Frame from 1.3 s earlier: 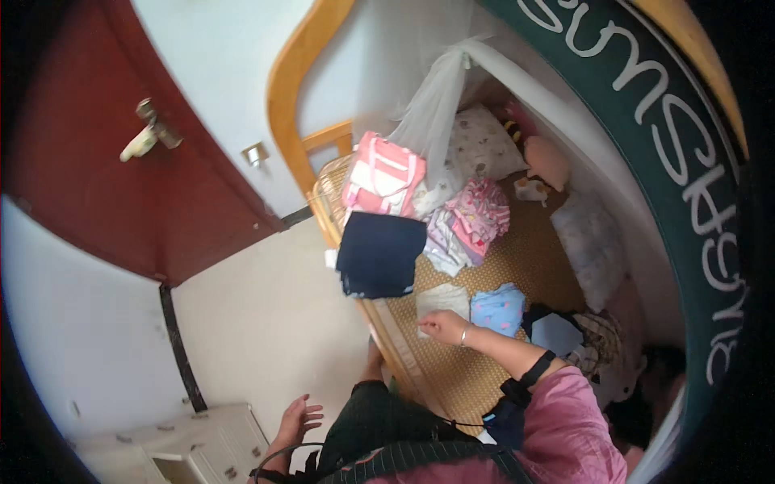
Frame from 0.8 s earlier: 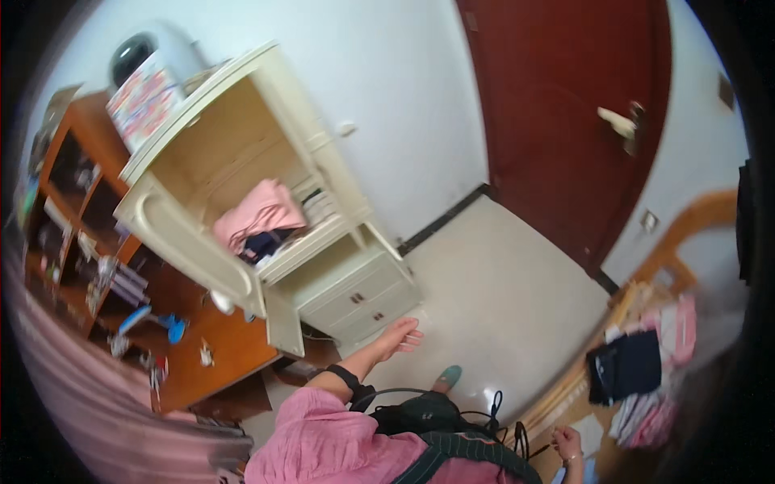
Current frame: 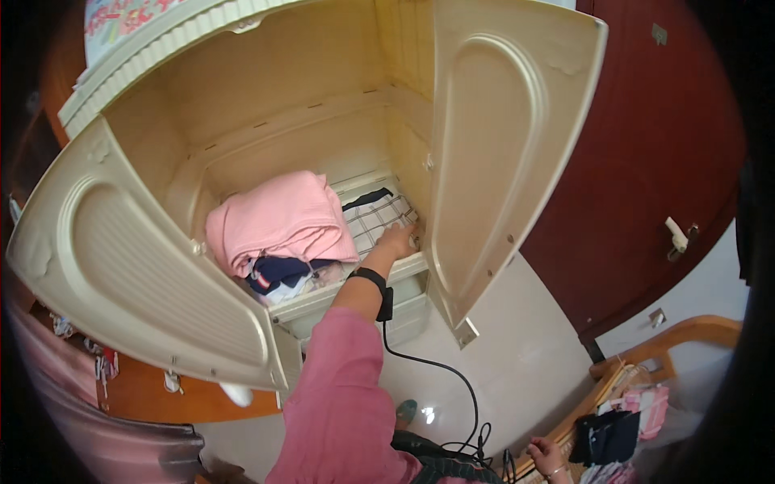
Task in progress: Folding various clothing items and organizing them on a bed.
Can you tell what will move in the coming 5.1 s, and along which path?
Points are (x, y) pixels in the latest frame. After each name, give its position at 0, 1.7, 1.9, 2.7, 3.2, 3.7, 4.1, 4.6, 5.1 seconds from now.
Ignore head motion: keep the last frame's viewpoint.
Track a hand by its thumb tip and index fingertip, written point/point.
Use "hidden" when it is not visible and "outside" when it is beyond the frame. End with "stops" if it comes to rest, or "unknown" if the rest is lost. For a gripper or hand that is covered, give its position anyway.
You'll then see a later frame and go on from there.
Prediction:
navy trousers: (367, 198) (410, 351) (523, 392) outside (592, 481) (601, 427) (602, 411) (636, 430) (623, 423)
white plaid shirt with navy collar: (377, 221) (390, 404) (424, 402) hidden hidden outside stops
left hand: (417, 250)/(417, 228) (369, 364)/(385, 362) (424, 380)/(434, 388) outside/(592, 479) (618, 454)/(612, 462) (619, 374)/(618, 384) (571, 285)/(574, 282) (604, 442)/(635, 418) (649, 357)/(648, 359)
right hand: (531, 447)/(532, 443) (459, 381)/(448, 367) (553, 404)/(545, 393) unknown

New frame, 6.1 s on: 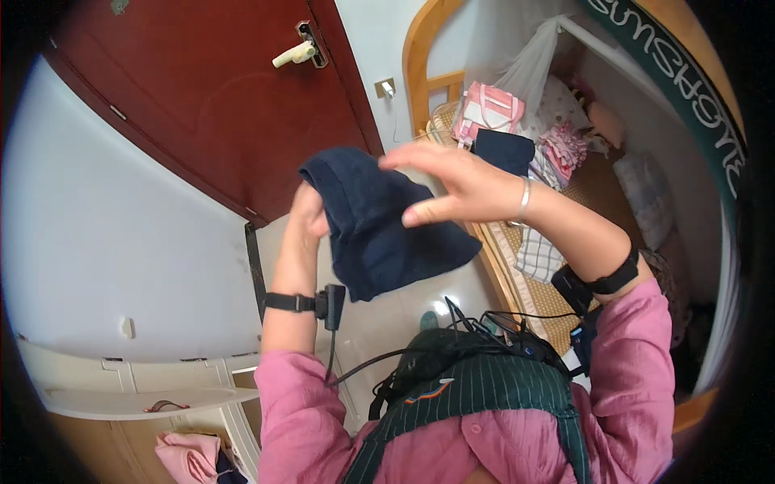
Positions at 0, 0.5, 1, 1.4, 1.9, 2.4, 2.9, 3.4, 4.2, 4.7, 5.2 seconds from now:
navy trousers: (381, 230) (427, 253) (445, 321) (472, 335) (503, 272) (503, 219) (527, 186) (598, 173) (593, 283) (567, 270) (506, 288)
left hand: (337, 156)/(355, 156) (409, 251)/(411, 215) (426, 376)/(427, 363) (446, 384)/(444, 374) (499, 302)/(505, 293) (507, 236)/(508, 223) (528, 199)/(529, 188) (523, 223)/(521, 211) (483, 257)/(482, 252) (469, 226)/(470, 224) (428, 236)/(437, 234)
right hand: (412, 221)/(386, 164) (423, 207)/(421, 198) (506, 302)/(500, 298) (520, 313)/(514, 307) (497, 226)/(479, 205) (518, 210)/(508, 204) (523, 209)/(534, 167) (631, 126)/(643, 102) (689, 281)/(694, 285) (638, 309)/(640, 310) (588, 349)/(583, 344)

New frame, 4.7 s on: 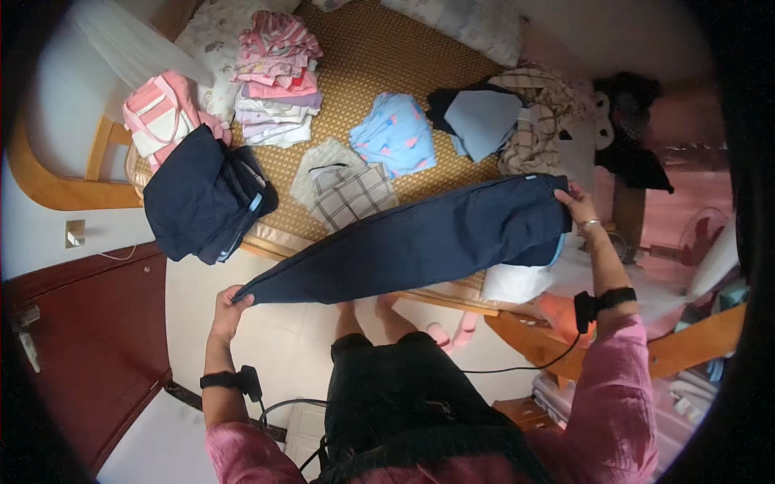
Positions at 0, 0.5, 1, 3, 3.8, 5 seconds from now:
navy trousers: (412, 246) (365, 261) (360, 260) (382, 255) (404, 238) (442, 204)
white plaid shirt with navy collar: (354, 196) (354, 196) (354, 196) (354, 196) (354, 196) (394, 257)
left hand: (253, 299)/(252, 294) (243, 314)/(247, 303) (251, 325)/(249, 320) (338, 292)/(328, 278) (380, 256)/(365, 247) (386, 305)/(392, 293)
right hand: (556, 192)/(558, 187) (514, 262)/(503, 257) (462, 237)/(485, 230) (446, 235)/(452, 219) (432, 245)/(439, 233) (403, 241)/(392, 241)

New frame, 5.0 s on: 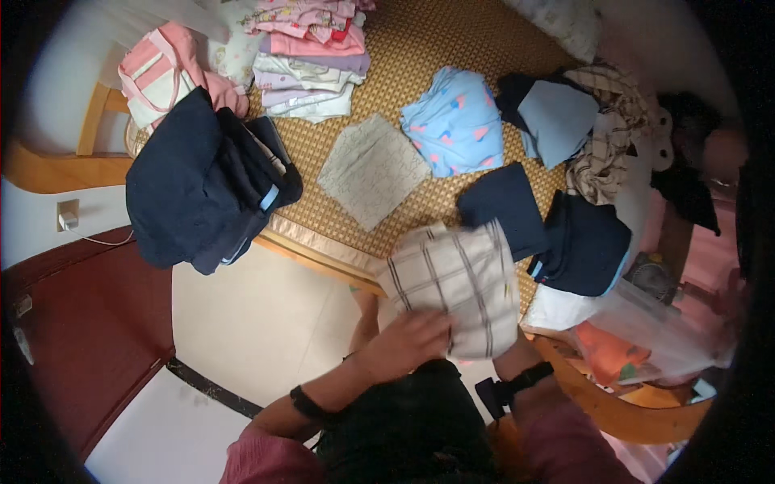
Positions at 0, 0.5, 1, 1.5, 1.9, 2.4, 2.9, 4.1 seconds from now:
white plaid shirt with navy collar: (451, 288) (424, 361) hidden hidden hidden hidden hidden hidden
left hand: (429, 343)/(440, 331) (397, 343)/(414, 305) unknown
right hand: (458, 260)/(443, 256) (424, 381)/(417, 291) unknown

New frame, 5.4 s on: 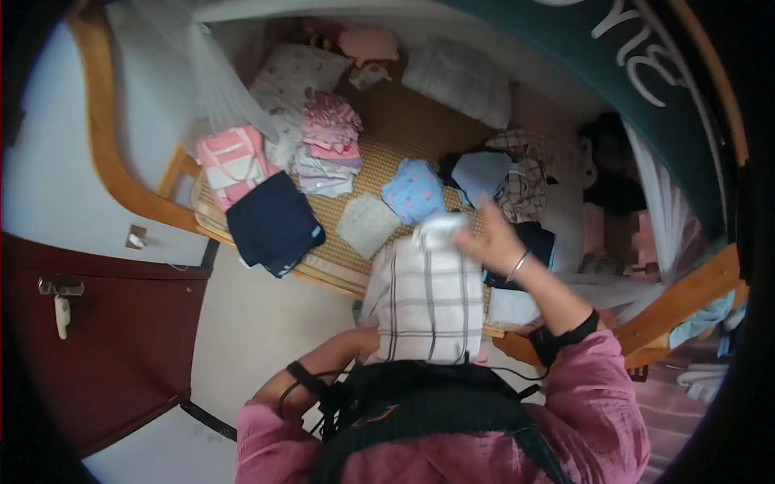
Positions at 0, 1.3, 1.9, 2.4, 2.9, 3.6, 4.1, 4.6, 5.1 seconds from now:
navy trousers: (451, 247) (451, 247) (451, 247) (451, 247) (450, 221) (380, 141) (265, 197) (274, 209) (265, 208)
white plaid shirt with navy collar: (427, 294) (461, 283) (447, 249) (444, 265) (449, 254) (357, 196) (277, 230) (279, 249) (273, 245)
left hand: (400, 355)/(418, 336) (450, 283)/(449, 278) (438, 274)/(426, 272) (432, 264)/(431, 266) (436, 252)/(421, 253) (288, 233)/(269, 220) (283, 220)/(269, 208) (286, 244)/(275, 230) (311, 360)/(295, 349)
right hand: (449, 246)/(454, 212) (467, 275)/(459, 270) (465, 235)/(479, 217) (464, 267)/(459, 266) (462, 246)/(467, 244) (382, 198)/(386, 177) (290, 215)/(261, 209) (293, 239)/(268, 222) (285, 248)/(259, 217)

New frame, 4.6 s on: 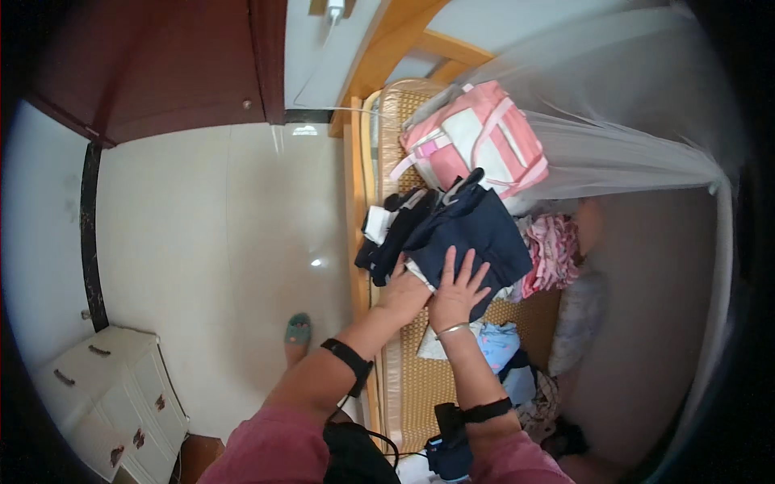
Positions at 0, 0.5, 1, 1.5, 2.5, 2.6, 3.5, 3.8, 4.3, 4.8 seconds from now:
left hand: (431, 284)/(444, 259) (286, 386)/(287, 362) (267, 475)/(254, 464) outside unknown
right hand: (439, 288)/(453, 247) (439, 297)/(469, 241) (440, 303)/(457, 271) (403, 333)/(403, 316) (231, 483)/(221, 461) outside/(208, 466) unknown

